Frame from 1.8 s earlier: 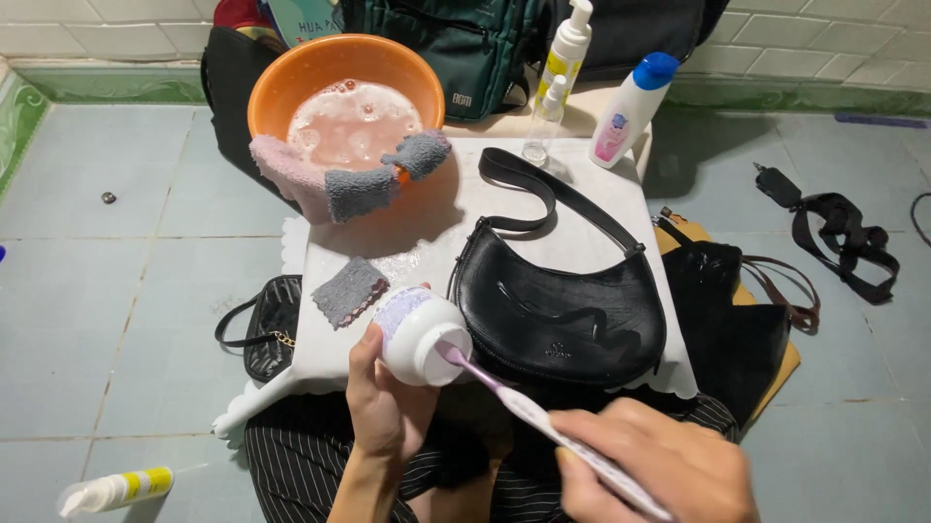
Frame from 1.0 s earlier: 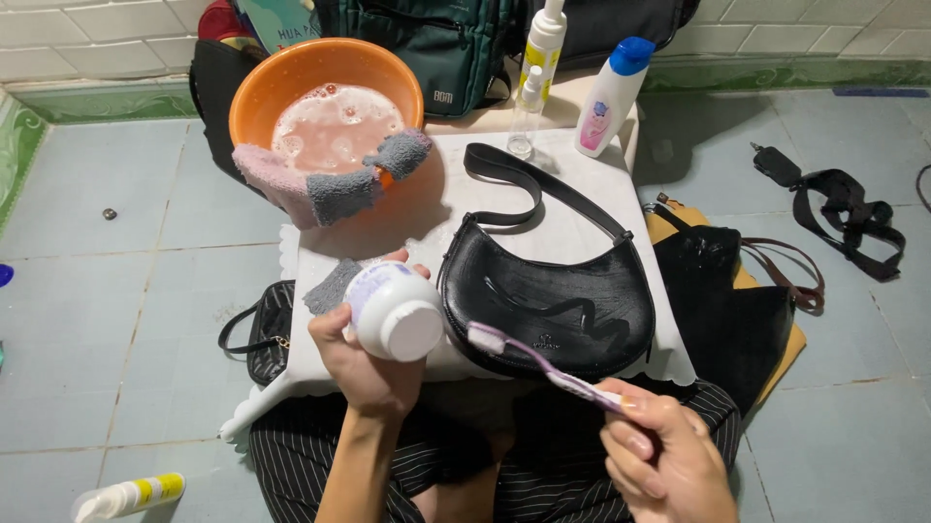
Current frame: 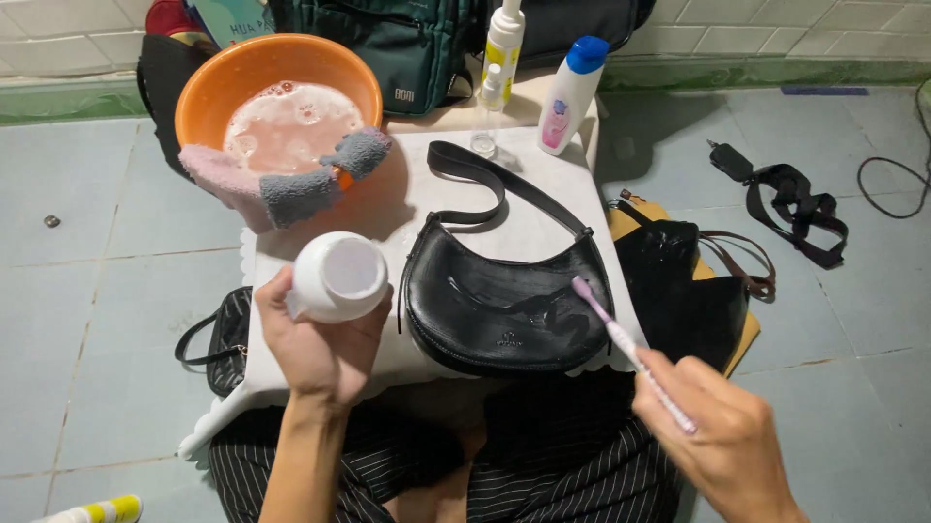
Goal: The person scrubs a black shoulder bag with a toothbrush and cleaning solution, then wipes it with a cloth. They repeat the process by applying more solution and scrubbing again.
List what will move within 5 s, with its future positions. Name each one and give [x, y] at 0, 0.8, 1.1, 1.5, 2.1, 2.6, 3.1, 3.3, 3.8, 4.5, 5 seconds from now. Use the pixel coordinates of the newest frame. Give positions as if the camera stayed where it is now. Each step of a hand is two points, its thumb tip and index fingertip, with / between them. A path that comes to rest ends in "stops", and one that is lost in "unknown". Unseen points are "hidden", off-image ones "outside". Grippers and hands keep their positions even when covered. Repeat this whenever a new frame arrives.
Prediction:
white plastic jar: [337, 276] [380, 228] [398, 229] [435, 259] [471, 273] [436, 169] [416, 134] [413, 126] stops
purple and white toothbrush: [630, 350] [657, 305] [671, 302] [687, 355] [550, 364] [628, 369] [619, 366] [568, 378] [487, 344] [439, 323] [440, 323]
left hand: [283, 271]/[331, 242] [358, 266]/[364, 199] [437, 272]/[368, 158] [440, 293]/[443, 221] [467, 302]/[498, 249] [454, 199]/[412, 129] [430, 161]/[392, 94] [439, 171]/[413, 101] [401, 292]/[405, 268] stops
right hand: [643, 390]/[634, 357] [677, 287]/[656, 302] [689, 278]/[697, 334] [739, 379]/[706, 369] [574, 365]/[548, 367] [675, 381]/[638, 374] [650, 385]/[634, 377] [586, 408]/[590, 400] [508, 371]/[511, 371] [459, 348]/[465, 359] [460, 355]/[474, 358]

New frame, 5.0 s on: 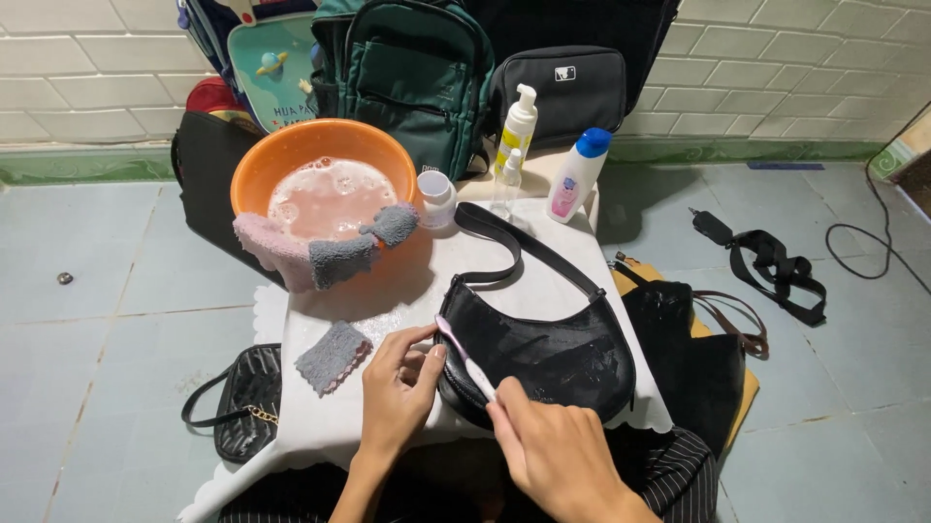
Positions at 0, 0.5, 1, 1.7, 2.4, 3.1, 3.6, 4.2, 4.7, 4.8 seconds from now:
purple and white toothbrush: [479, 378] [505, 377] [489, 410] [497, 422] [565, 387] [591, 443] [634, 431] [567, 411] [619, 370] [588, 415]
left hand: [441, 353]/[438, 331] [443, 355]/[439, 333] [448, 360]/[436, 333] [470, 384]/[443, 336] [469, 386]/[442, 338] [468, 389]/[443, 337] stops
right hand: [499, 409]/[512, 411] [527, 402]/[535, 403] [516, 443]/[521, 447] [518, 454]/[519, 454] [585, 412]/[591, 420] [616, 481]/[614, 481] [661, 470]/[659, 470] [593, 439]/[592, 449] [638, 399]/[644, 397] [613, 449]/[611, 441]

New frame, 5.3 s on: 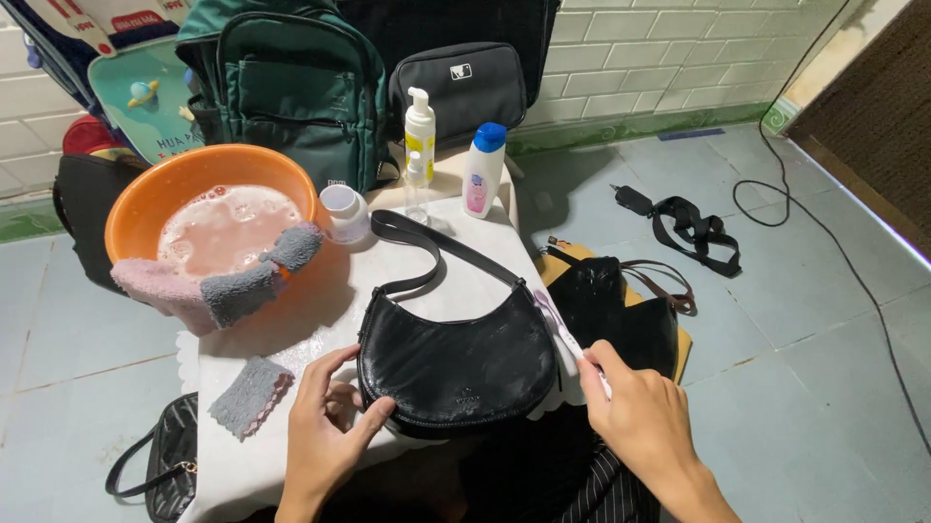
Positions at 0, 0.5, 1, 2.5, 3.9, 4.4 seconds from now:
purple and white toothbrush: [572, 344] [460, 401] [478, 407] [495, 459] [612, 413] [606, 419]
left hand: [391, 404]/[359, 350] [404, 415]/[360, 349] [406, 414]/[364, 348] [422, 422]/[358, 342] [432, 436]/[365, 340] [431, 437]/[365, 343]
right hand: [592, 367]/[595, 370] [483, 428]/[487, 427] [500, 442]/[497, 435] [530, 490]/[521, 477] [632, 442]/[619, 420] [617, 452]/[612, 477]

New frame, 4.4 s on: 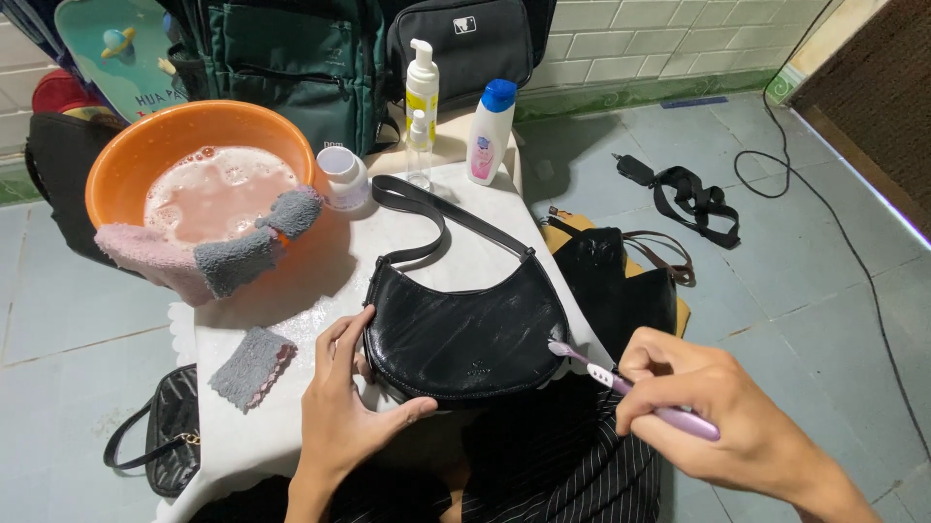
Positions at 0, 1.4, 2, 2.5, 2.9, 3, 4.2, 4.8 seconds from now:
purple and white toothbrush: [623, 386] [566, 411] [575, 336] [508, 362] [455, 383] [447, 377] [534, 349] [562, 406]
left hand: [439, 405]/[369, 310] [437, 405]/[370, 306] [434, 406]/[366, 309] [440, 405]/[371, 312] [409, 374]/[369, 309] [397, 369]/[368, 311] [402, 371]/[370, 316] [403, 375]/[372, 319]
right hand: [634, 419]/[628, 444] [592, 439]/[588, 433] [590, 364]/[589, 360] [525, 393]/[527, 391] [486, 400]/[487, 399] [466, 406]/[471, 405] [546, 378]/[554, 378] [591, 438]/[588, 432]

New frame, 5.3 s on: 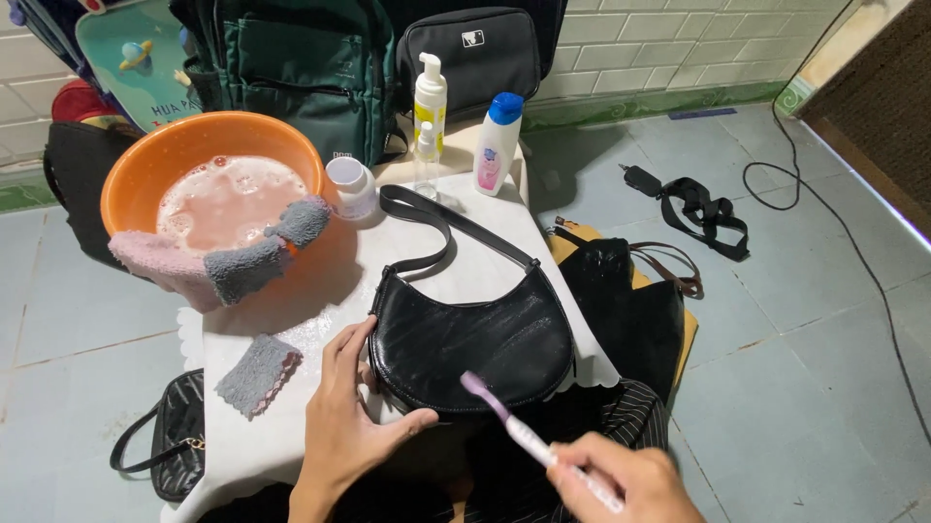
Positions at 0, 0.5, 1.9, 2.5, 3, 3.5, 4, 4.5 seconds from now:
purple and white toothbrush: [534, 443] [560, 462] [579, 400] [415, 351] [426, 348] [408, 353] [429, 402] [348, 352]
left hand: [441, 416]/[371, 317] [441, 413]/[379, 321] [445, 409]/[380, 318] [433, 407]/[366, 312] [435, 412]/[363, 316] [429, 409]/[364, 314] [406, 409]/[374, 364] [341, 403]/[361, 396]
right hand: [572, 464]/[566, 452] [599, 481]/[597, 472] [599, 438]/[602, 427] [433, 382]/[443, 386] [444, 382]/[454, 374] [427, 386]/[440, 385] [461, 442]/[460, 424] [453, 504]/[447, 433]

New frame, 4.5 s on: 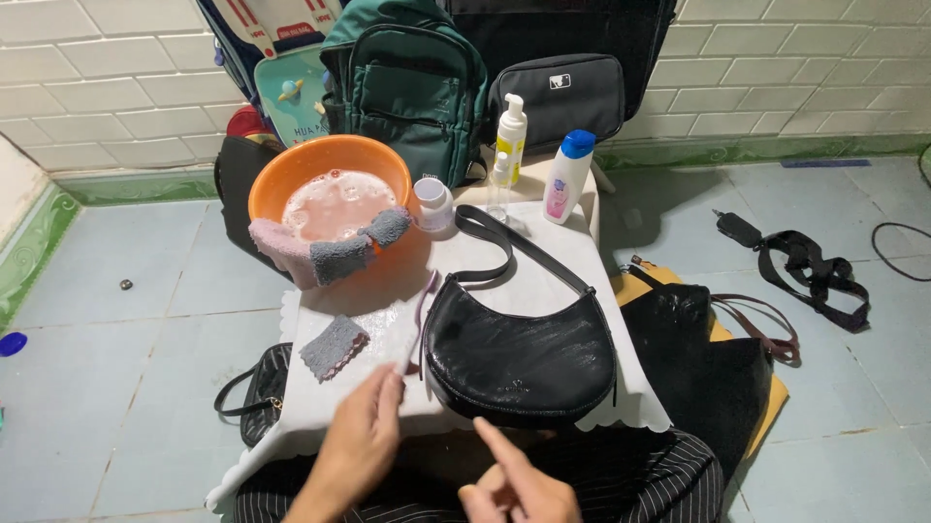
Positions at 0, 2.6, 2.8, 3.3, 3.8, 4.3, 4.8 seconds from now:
purple and white toothbrush: [409, 341] [403, 371] [398, 363] [411, 382] [395, 349] [400, 366] [397, 365]
left hand: [396, 383]/[413, 383] [385, 384]/[370, 402] [383, 374]/[365, 393] [391, 392]/[373, 415] [372, 367]/[365, 381] [378, 382]/[375, 390] [378, 381]/[371, 396]

